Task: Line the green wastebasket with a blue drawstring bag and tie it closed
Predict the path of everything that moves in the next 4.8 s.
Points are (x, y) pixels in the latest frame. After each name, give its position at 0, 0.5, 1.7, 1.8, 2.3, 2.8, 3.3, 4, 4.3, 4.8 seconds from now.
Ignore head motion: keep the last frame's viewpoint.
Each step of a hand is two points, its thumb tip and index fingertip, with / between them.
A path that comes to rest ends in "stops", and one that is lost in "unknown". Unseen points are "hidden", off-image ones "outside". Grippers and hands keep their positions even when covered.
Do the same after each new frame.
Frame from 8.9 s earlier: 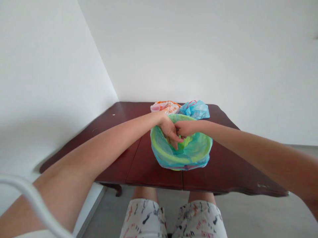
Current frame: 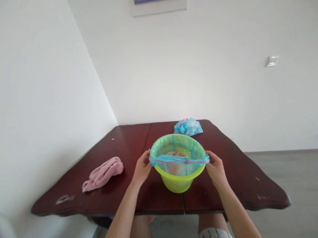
blue drawstring bag: (178, 159) (178, 156) (176, 158) (176, 159) (176, 159) (177, 152) (180, 160) (175, 164) (174, 165) (171, 164)
left hand: (158, 160)/(155, 155) (153, 146)/(154, 144) (141, 160)/(140, 163) (140, 160)/(137, 163) (129, 147)/(124, 151) (119, 137)/(127, 130) (139, 136)/(132, 123) (136, 139)/(128, 121) (133, 140)/(136, 123) (115, 147)/(123, 147)
right hand: (197, 158)/(201, 157) (199, 145)/(196, 146) (201, 161)/(202, 164) (199, 162)/(202, 166) (216, 149)/(218, 159) (226, 136)/(225, 146) (211, 145)/(205, 132) (188, 196)/(193, 187) (191, 185)/(196, 194) (189, 189)/(193, 200)

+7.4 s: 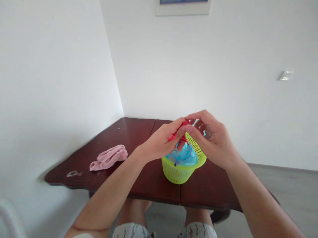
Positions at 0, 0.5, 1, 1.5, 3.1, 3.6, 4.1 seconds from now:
blue drawstring bag: (183, 154) (181, 149) (184, 151) (187, 152) (176, 155) (187, 124) (206, 127)
left hand: (192, 129)/(189, 134) (177, 112)/(182, 123) (187, 130)/(187, 132) (188, 131)/(198, 126) (150, 152)/(150, 145) (154, 164)/(155, 159) (155, 165)/(157, 166)
right hand: (187, 126)/(186, 119) (189, 134)/(191, 140) (191, 136)/(186, 133) (190, 128)/(187, 139) (172, 157)/(171, 158) (209, 88)/(203, 96) (211, 115)/(213, 112)

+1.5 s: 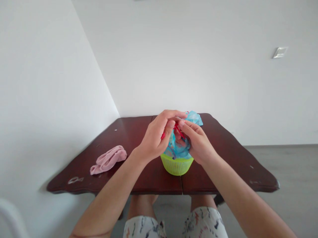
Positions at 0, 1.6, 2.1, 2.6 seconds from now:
blue drawstring bag: (177, 145) (172, 148) (181, 116) (202, 117)
left hand: (175, 124)/(185, 117) (145, 150)/(145, 143) (153, 160)/(154, 155) (154, 161)/(157, 161)
right hand: (178, 120)/(178, 132) (169, 151)/(168, 152) (199, 75)/(193, 85) (205, 104)/(207, 101)

